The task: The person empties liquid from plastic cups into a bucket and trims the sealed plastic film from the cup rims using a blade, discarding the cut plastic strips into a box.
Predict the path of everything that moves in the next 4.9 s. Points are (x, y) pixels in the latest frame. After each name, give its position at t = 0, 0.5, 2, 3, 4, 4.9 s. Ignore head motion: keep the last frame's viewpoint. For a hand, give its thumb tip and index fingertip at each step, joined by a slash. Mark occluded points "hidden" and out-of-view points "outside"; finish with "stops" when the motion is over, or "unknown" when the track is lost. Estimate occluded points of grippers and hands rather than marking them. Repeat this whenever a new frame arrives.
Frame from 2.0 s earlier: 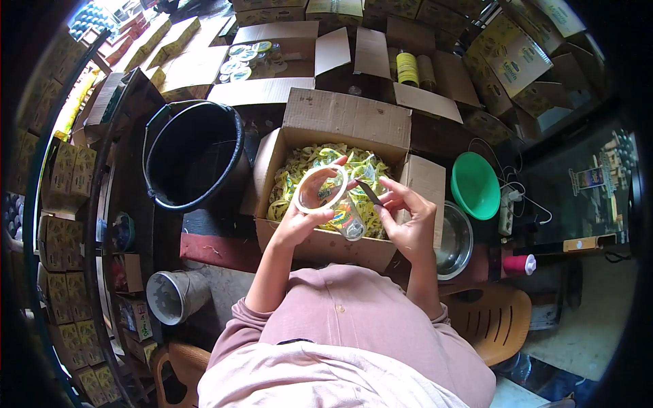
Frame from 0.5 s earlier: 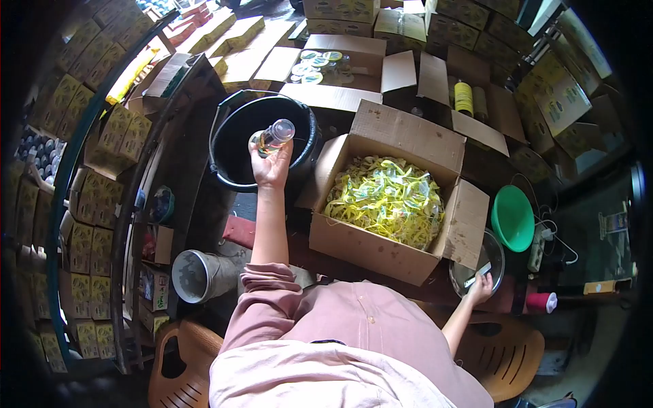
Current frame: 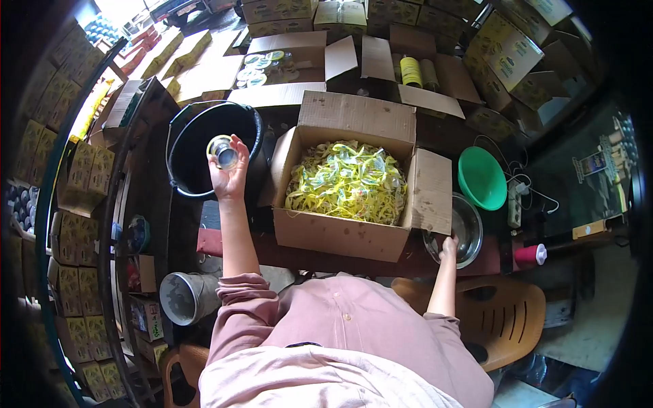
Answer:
clear plastic cup with yellow rim: (222, 152) (234, 157) (338, 85) (362, 93) stops
clear plastic lemon drink cup: hidden hidden hidden hidden (266, 57) (351, 182)
left hand: (211, 151)/(225, 138) (228, 156)/(236, 143) (214, 167)/(191, 142) (215, 153)/(203, 143) (220, 158)/(202, 145) (316, 169)/(312, 145)
right hand: (444, 232)/(445, 224) (439, 209)/(441, 205) (350, 104)/(365, 99) (360, 76)/(369, 65) (261, 66)/(273, 41) (345, 198)/(380, 145)

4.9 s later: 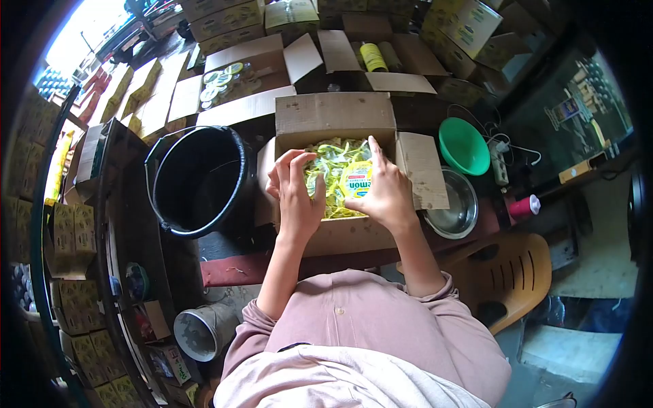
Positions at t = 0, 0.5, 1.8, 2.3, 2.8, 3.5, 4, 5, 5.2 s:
small metal blade: hidden hidden hidden hidden (176, 190) (181, 192) (198, 188) (175, 188) (175, 189)
clear plastic lemon drink cup: (356, 184) (386, 216) (176, 213) (184, 195) stops
left hand: (319, 179)/(311, 155) (395, 242)/(378, 195) (187, 204)/(143, 203) (204, 192)/(171, 178) (203, 197)/(179, 178) (206, 201)/(184, 176) (207, 196)/(180, 177) (200, 191)/(159, 189) (200, 191)/(159, 189)
right hand: (353, 201)/(376, 141) (374, 234)/(400, 183) (450, 201)/(450, 200) (337, 152)/(340, 144) (197, 190)/(184, 187) (203, 194)/(189, 191) (223, 185)/(207, 185) (191, 193)/(180, 187) (191, 193)/(179, 188)

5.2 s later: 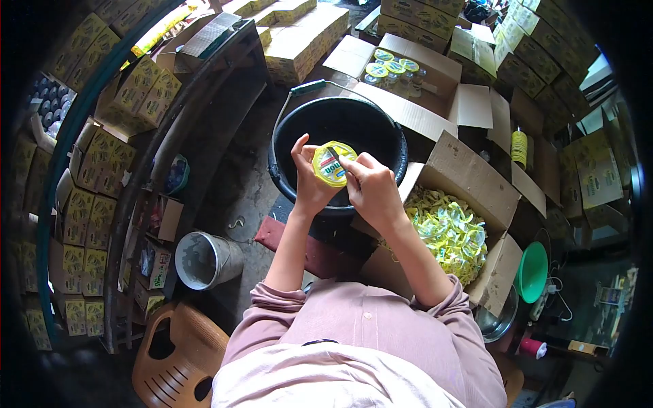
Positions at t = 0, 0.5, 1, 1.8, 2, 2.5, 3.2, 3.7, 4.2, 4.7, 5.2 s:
small metal blade: (337, 157) (338, 160) (338, 161) (380, 198) (415, 217) (444, 248) (443, 247) (442, 245) (440, 240) stops
clear plastic lemon drink cup: (334, 165) (335, 165) (334, 166) (340, 166) (335, 165) (306, 155) (304, 144) (303, 142) (318, 150) (320, 189) (321, 189)
left hand: (351, 174)/(308, 137) (352, 175)/(310, 134) (354, 177)/(312, 134) (354, 174)/(320, 133) (346, 169)/(342, 124) (331, 163)/(359, 134) (325, 155)/(338, 135) (319, 165)/(335, 142) (324, 164)/(322, 133) (324, 196)/(314, 180) (327, 197)/(310, 182)
right hand: (351, 175)/(342, 160) (352, 179)/(344, 164) (354, 178)/(345, 167) (398, 214)/(389, 200) (425, 234)/(422, 218) (447, 263)/(451, 248) (447, 263)/(451, 248) (447, 261)/(450, 246) stops

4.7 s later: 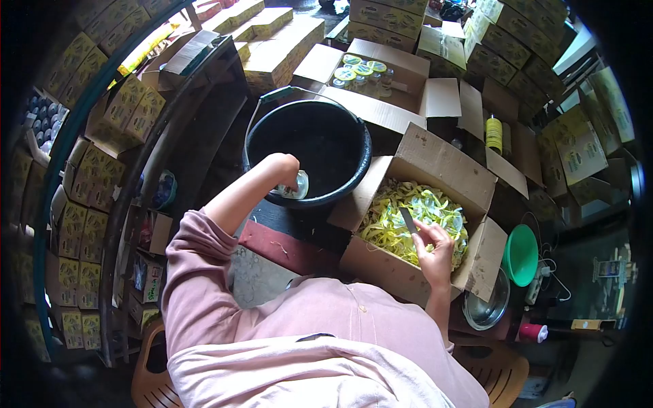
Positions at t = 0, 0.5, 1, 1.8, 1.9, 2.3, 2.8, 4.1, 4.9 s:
small metal blade: (408, 221) (409, 221) (415, 218) (426, 215) (436, 219) (481, 259) (504, 273) (493, 230) (497, 231)
clear plastic lemon drink cup: (291, 186) (291, 185) (292, 183) (292, 181) (286, 184) (295, 183) (295, 180) (474, 227) (475, 224)
left hand: (294, 192)/(285, 178) (296, 192)/(280, 179) (297, 190)/(279, 179) (300, 183)/(287, 172) (297, 187)/(282, 177) (302, 188)/(285, 177) (299, 192)/(282, 175) (472, 248)/(481, 209) (470, 244)/(479, 209)
right hand: (417, 236)/(416, 221) (418, 237)/(417, 222) (420, 236)/(421, 220) (425, 233)/(435, 216) (432, 237)/(444, 221) (474, 274)/(486, 263) (498, 286)/(507, 276) (506, 244)/(508, 233) (508, 236)/(520, 222)

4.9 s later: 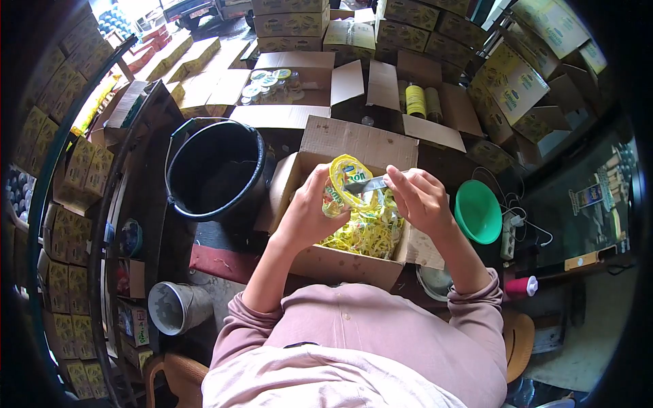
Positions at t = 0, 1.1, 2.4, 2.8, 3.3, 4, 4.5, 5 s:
small metal blade: (366, 186) (374, 191) (384, 183) (381, 185) (386, 187) (389, 183) (381, 182) (378, 196)
clear plastic lemon drink cup: (343, 187) (351, 198) (350, 226) (358, 198) (359, 210) (355, 226) (360, 194) (361, 215)
left hand: (348, 209)/(339, 169) (352, 217)/(346, 181) (347, 253)/(373, 218) (359, 223)/(355, 176) (364, 233)/(365, 199) (356, 250)/(376, 228) (367, 218)/(357, 174) (367, 239)/(372, 203)
right hand: (392, 188)/(385, 165) (390, 196)/(384, 171) (381, 200)/(378, 176) (391, 187)/(385, 166) (389, 198)/(379, 179) (385, 199)/(382, 178) (391, 185)/(385, 159) (390, 197)/(385, 178)

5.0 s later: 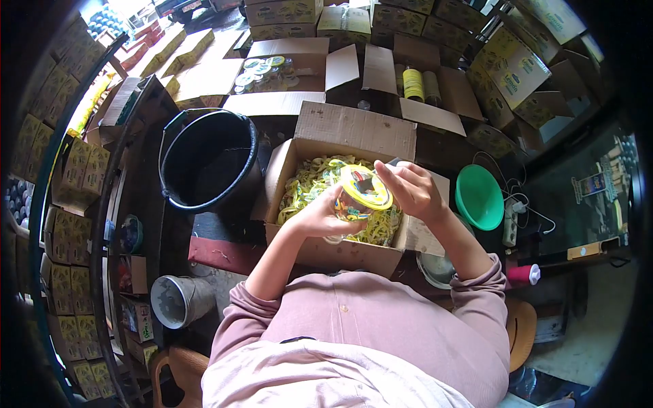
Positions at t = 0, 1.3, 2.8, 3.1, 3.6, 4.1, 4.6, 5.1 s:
clear plastic lemon drink cup: (355, 201) (333, 211) (331, 170) (332, 168) (332, 178) stops
left hand: (362, 227)/(367, 188) (310, 227)/(360, 216) (353, 190)/(322, 148) (353, 193)/(323, 150) (354, 201)/(319, 159) (354, 201)/(348, 172) (354, 201)/(333, 161) (349, 193)/(326, 159)
right hand: (385, 182)/(378, 161) (393, 162)/(388, 153) (369, 188)/(377, 181) (368, 188)/(376, 181) (369, 186)/(378, 183) (369, 185)/(377, 182) (367, 185)/(375, 183) (365, 188)/(372, 187)

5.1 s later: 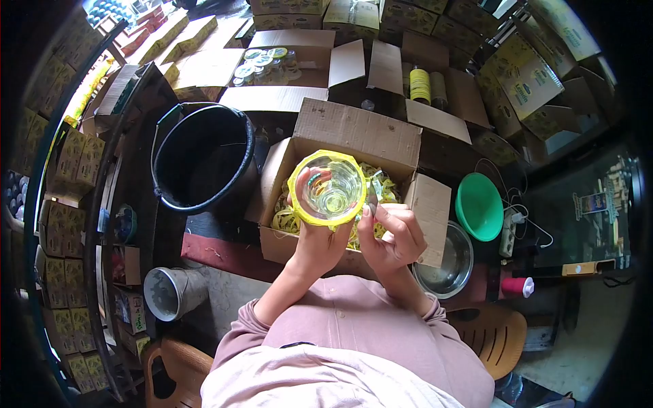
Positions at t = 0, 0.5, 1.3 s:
small metal blade: (371, 196) (383, 183) (389, 174)
clear plastic lemon drink cup: (330, 191) (341, 191) (344, 192)
left hand: (349, 210)/(326, 175) (356, 216)/(320, 175) (360, 222)/(347, 180)
right hand: (367, 209)/(375, 210) (374, 198)/(381, 194) (384, 194)/(392, 185)

